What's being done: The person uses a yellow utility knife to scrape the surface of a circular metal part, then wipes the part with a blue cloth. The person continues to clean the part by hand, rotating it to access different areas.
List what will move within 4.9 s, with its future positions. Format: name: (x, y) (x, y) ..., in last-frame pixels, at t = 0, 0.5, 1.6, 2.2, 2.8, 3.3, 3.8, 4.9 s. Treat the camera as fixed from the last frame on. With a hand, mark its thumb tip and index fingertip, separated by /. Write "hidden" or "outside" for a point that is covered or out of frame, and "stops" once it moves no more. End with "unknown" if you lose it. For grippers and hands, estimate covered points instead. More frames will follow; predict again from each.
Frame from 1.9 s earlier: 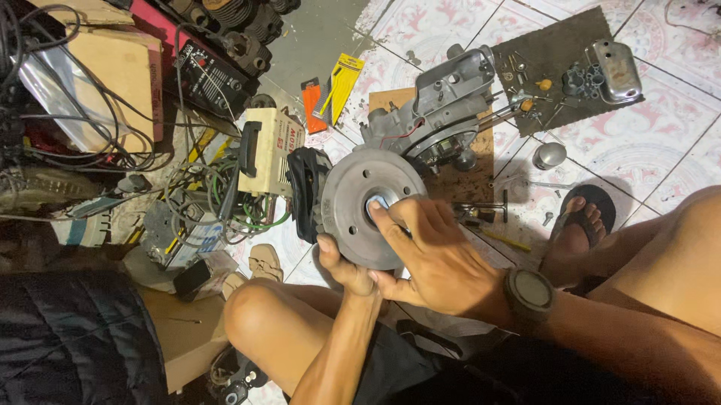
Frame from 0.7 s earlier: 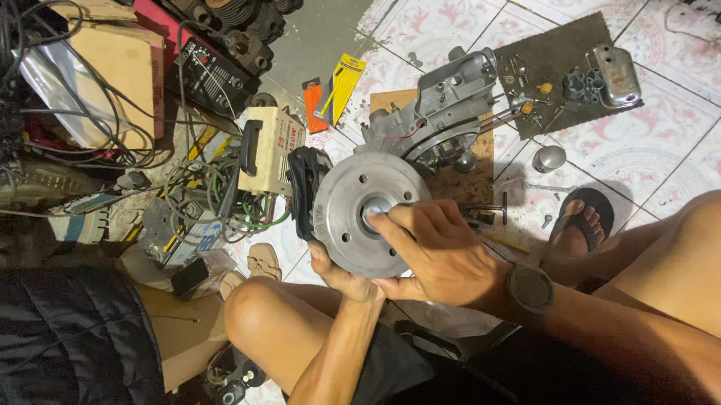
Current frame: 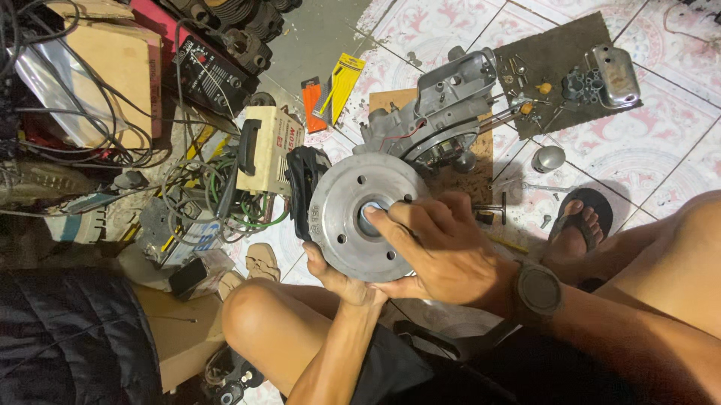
round finned metal flywheel: (371, 217) (371, 220) (368, 220) (393, 223) (394, 225) (397, 224) (403, 232) (407, 239)
blue cloth: (373, 208) (374, 223) (401, 250) (445, 258) (454, 258) (459, 256) (452, 259) (455, 269)
left hand: (308, 254)/(355, 208) (305, 257)/(352, 213) (301, 241)/(358, 201) (329, 235)/(388, 202) (329, 238)/(389, 206) (334, 237)/(391, 203) (350, 238)/(395, 213) (371, 253)/(405, 207)
right hand: (372, 292)/(375, 220) (375, 299)/(374, 233) (394, 303)/(377, 218) (401, 219)/(406, 165) (398, 222)/(401, 177) (403, 220)/(402, 176) (407, 240)/(412, 178) (417, 253)/(410, 186)

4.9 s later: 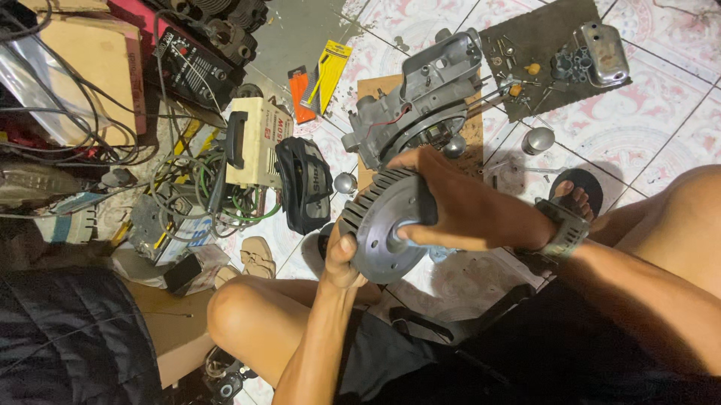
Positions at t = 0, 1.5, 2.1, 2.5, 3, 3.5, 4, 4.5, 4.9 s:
round finned metal flywheel: (390, 226) (394, 227) (396, 225) (396, 231) (394, 224) (395, 225) (397, 233) (394, 229) (376, 221)
blue cloth: (437, 254) (454, 241) (456, 246) (447, 255) (409, 217) (405, 218) (407, 238) (416, 226) (392, 217)
left hand: (353, 242)/(388, 195) (333, 222)/(389, 201) (333, 219)/(393, 202) (334, 220)/(388, 201) (333, 224)/(391, 200) (332, 224)/(386, 201) (357, 242)/(402, 210) (344, 244)/(392, 202) (317, 233)/(354, 199)
right hand: (399, 240)/(391, 173) (400, 213)/(417, 178) (394, 224)/(417, 176) (403, 253)/(406, 175) (408, 230)/(397, 170) (404, 233)/(397, 175) (407, 250)/(395, 166) (414, 241)/(398, 166) (395, 219)/(405, 220)

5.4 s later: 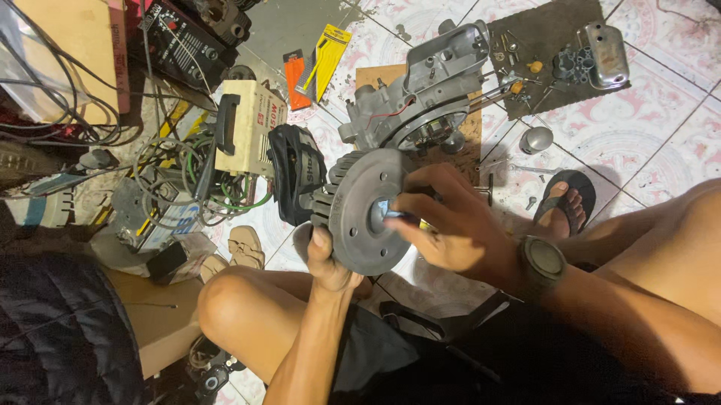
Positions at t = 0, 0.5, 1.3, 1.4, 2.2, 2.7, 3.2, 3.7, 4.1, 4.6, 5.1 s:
round finned metal flywheel: (371, 211) (368, 207) (368, 205) (367, 201) (367, 205) (367, 208) (361, 217) (372, 207) (377, 209) (384, 208) (389, 213)
blue cloth: (385, 209) (430, 236) (382, 212) (381, 205) (380, 209) (377, 225) (389, 197) (403, 168) (387, 178) (391, 180) (384, 190)
left hand: (323, 230)/(355, 191) (305, 221)/(341, 180) (323, 226)/(348, 185) (322, 222)/(350, 182) (322, 220)/(349, 187) (314, 228)/(346, 186) (280, 236)/(336, 197) (296, 215)/(363, 177) (299, 217)/(374, 179) (320, 213)/(383, 179) (322, 203)/(383, 177)
right hand: (392, 222)/(397, 214) (410, 198)/(406, 186) (404, 229)/(378, 228) (407, 234)/(383, 226) (399, 237)/(388, 232) (395, 230)/(381, 232) (472, 176)/(462, 165) (417, 180)/(412, 169) (402, 189)/(397, 178) (397, 196)/(404, 196) (398, 197)/(403, 217)

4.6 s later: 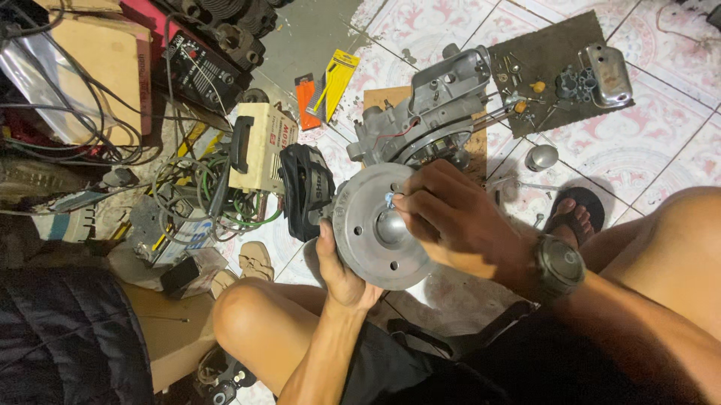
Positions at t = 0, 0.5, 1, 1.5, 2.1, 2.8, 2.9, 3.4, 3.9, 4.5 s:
round finned metal flywheel: (386, 225) (391, 229) (391, 231) (382, 232) (372, 236) (383, 229) (385, 232) (389, 228) (378, 235) (361, 233)
blue cloth: (391, 199) (385, 208) (384, 211) hidden hidden (380, 230) (399, 231) (407, 220) (452, 237) hidden
left hand: (325, 230)/(385, 197) (327, 220)/(386, 196) (329, 216)/(391, 199) (311, 225)/(372, 204) (295, 234)/(345, 204) (315, 231)/(371, 200) (319, 232)/(375, 202) (324, 229)/(385, 203) (302, 235)/(355, 204) (283, 248)/(333, 208)
right hand: (398, 214)/(404, 214) (399, 215)/(403, 234) (397, 220)/(400, 240) (388, 255)/(380, 261) (428, 212)/(419, 202) (390, 234)/(398, 225) (391, 233)/(411, 196) (390, 225)/(412, 209) (426, 168)/(433, 170) (425, 189)/(433, 181)

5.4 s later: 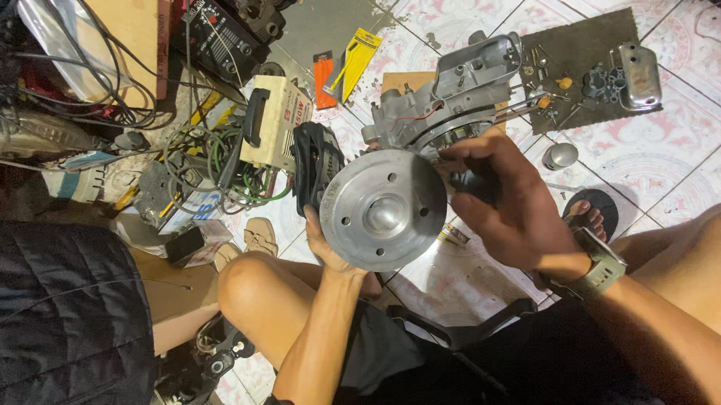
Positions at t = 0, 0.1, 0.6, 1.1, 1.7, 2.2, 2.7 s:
round finned metal flywheel: (383, 210) (384, 210) (401, 216) stops
blue cloth: hidden hidden (415, 172) (417, 172) (405, 178) (401, 174) (399, 180)
left hand: (307, 215)/(361, 173) (309, 214)/(360, 173) (333, 218)/(392, 184) (335, 217)/(387, 190) (337, 214)/(392, 186) (338, 214)/(392, 190) (341, 216)/(394, 194)
right hand: (456, 201)/(454, 161) (469, 201)/(471, 164) (430, 185)/(438, 170) (428, 183)/(431, 167) (413, 211)/(406, 193) (406, 207)/(414, 207) (414, 204)/(399, 196)

